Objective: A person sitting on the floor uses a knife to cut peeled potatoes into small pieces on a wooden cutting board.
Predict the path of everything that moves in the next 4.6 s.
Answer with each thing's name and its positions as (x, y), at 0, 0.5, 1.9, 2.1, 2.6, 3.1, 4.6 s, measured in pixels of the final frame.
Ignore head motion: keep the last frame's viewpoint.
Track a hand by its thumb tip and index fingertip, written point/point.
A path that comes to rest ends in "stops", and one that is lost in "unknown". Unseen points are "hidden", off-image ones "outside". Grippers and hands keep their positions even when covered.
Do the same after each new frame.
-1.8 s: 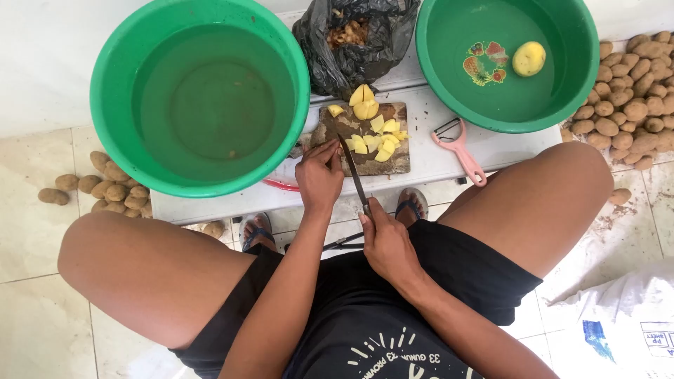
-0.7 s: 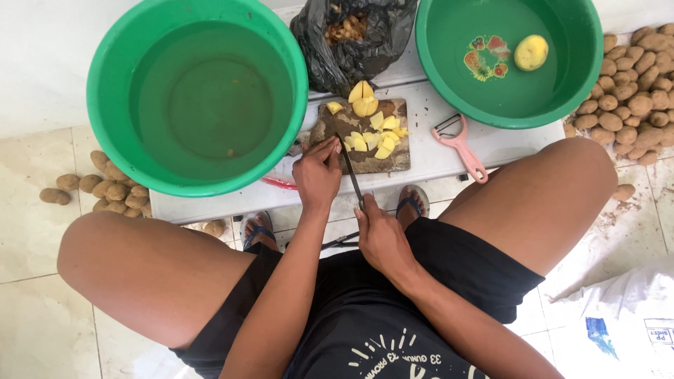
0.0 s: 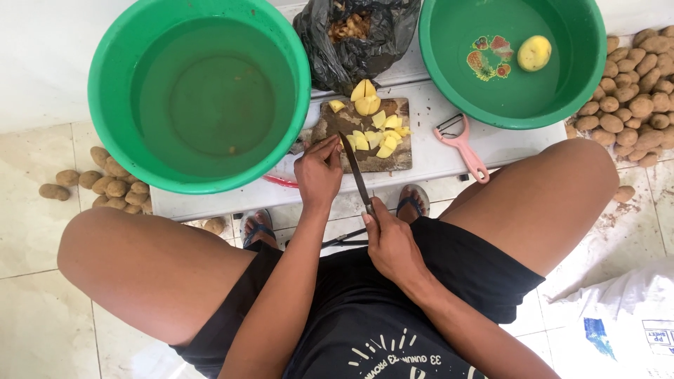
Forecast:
right hand: (367, 214)/(372, 198) (364, 214)/(370, 197) (372, 224)/(378, 210) (372, 220)/(378, 204) (369, 217)/(374, 200) (362, 215)/(368, 197) (362, 214)/(368, 197)

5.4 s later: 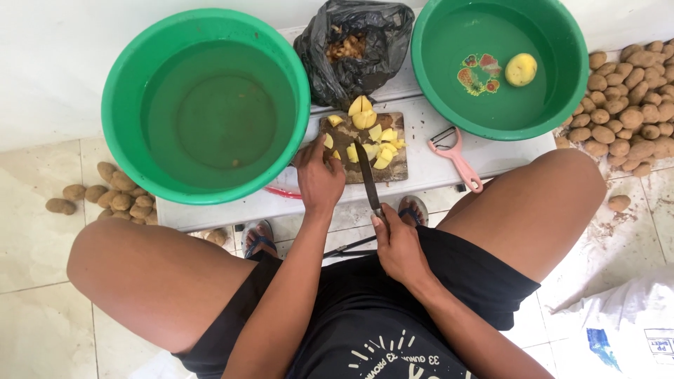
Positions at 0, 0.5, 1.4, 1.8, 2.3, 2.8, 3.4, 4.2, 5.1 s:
black-bladed knife: (370, 185) (370, 184) (363, 185) (355, 186) (354, 187) (351, 183) (357, 198) (356, 188) (350, 187)
left hand: (330, 160)/(326, 137) (336, 161)/(341, 131) (341, 163)/(337, 153) stops
right hand: (377, 217)/(382, 205) (377, 218)/(382, 205) (369, 219)/(374, 203) (363, 220)/(368, 205) (360, 220)/(367, 204) (355, 214)/(363, 198) (361, 230)/(369, 213) (364, 222)/(369, 207) (354, 214)/(360, 199)

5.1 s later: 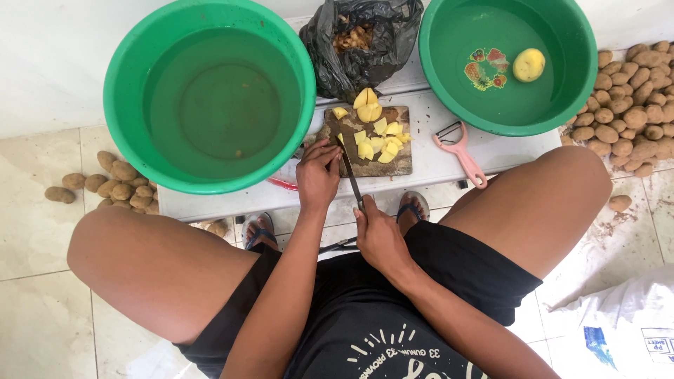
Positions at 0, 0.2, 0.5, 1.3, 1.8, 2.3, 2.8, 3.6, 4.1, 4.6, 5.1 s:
black-bladed knife: (354, 182) (356, 184) (364, 192) (361, 187) (358, 185) (360, 183) (358, 182) (369, 184) (371, 185) (375, 195) (362, 184)
peeled potato chunk: (343, 149) (343, 149) (344, 149) (342, 152) (342, 151) (343, 150) (340, 149) (345, 151) (355, 144) stops
left hand: (340, 155)/(340, 147) (341, 155)/(340, 148) (342, 155)/(341, 149) (342, 157)/(341, 150) (341, 155)/(341, 149) (340, 155)/(340, 150) (339, 155)/(338, 149) (342, 155)/(339, 151) (353, 152)/(344, 146) (353, 145)/(352, 142) (325, 148)/(330, 140)
right hand: (358, 210)/(364, 195) (361, 215)/(367, 201) (371, 224)/(376, 209) (369, 220)/(374, 204) (365, 219)/(372, 204) (365, 215)/(371, 201) (364, 215)/(370, 201) (372, 214)/(378, 194) (377, 219)/(379, 196) (390, 246)/(391, 218) (367, 218)/(374, 199)

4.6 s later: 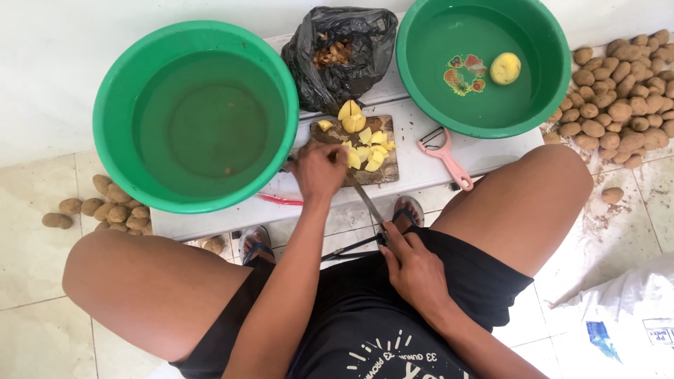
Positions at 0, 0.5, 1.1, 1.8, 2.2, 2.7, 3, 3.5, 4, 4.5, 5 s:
black-bladed knife: (366, 200) (353, 191) (358, 183) (356, 187) (356, 188) (349, 184) (346, 184) (346, 184) stops
peeled potato wedge: (324, 124) (324, 124) (324, 125) (324, 141) (325, 149) (329, 156) stops
left hand: (343, 153)/(342, 150) (316, 158)/(320, 150) (326, 140)/(317, 119) (322, 155)/(318, 140) (323, 159)/(330, 144) (331, 165)/(329, 154) stops
right hand: (385, 249)/(384, 223) (359, 224)/(366, 205) (362, 216)/(369, 198) (364, 220)/(368, 204) (364, 223)/(368, 207) (355, 217)/(359, 199) (353, 217)/(358, 198) (349, 219)/(356, 200) (351, 216)/(357, 198) (349, 210)/(353, 192) (349, 209)/(356, 193)

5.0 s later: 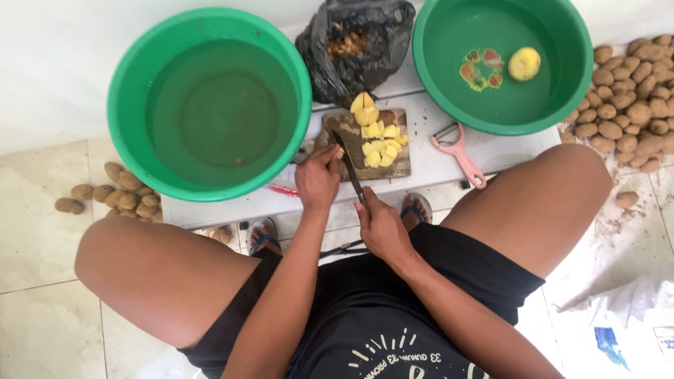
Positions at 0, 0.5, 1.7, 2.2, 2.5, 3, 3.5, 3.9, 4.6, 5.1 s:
black-bladed knife: (353, 174) (361, 170) (355, 175) (366, 192) (372, 189) (362, 185) (359, 181) (358, 183) (369, 186) (361, 181)
right hand: (359, 204)/(365, 188) (362, 203)/(369, 186) (358, 207)/(366, 189) (377, 228)/(383, 210) (379, 225)/(387, 207) (370, 219)/(377, 201) (365, 212)/(372, 195) (361, 213)/(369, 197) (380, 218)/(385, 202) (371, 215)/(377, 199)

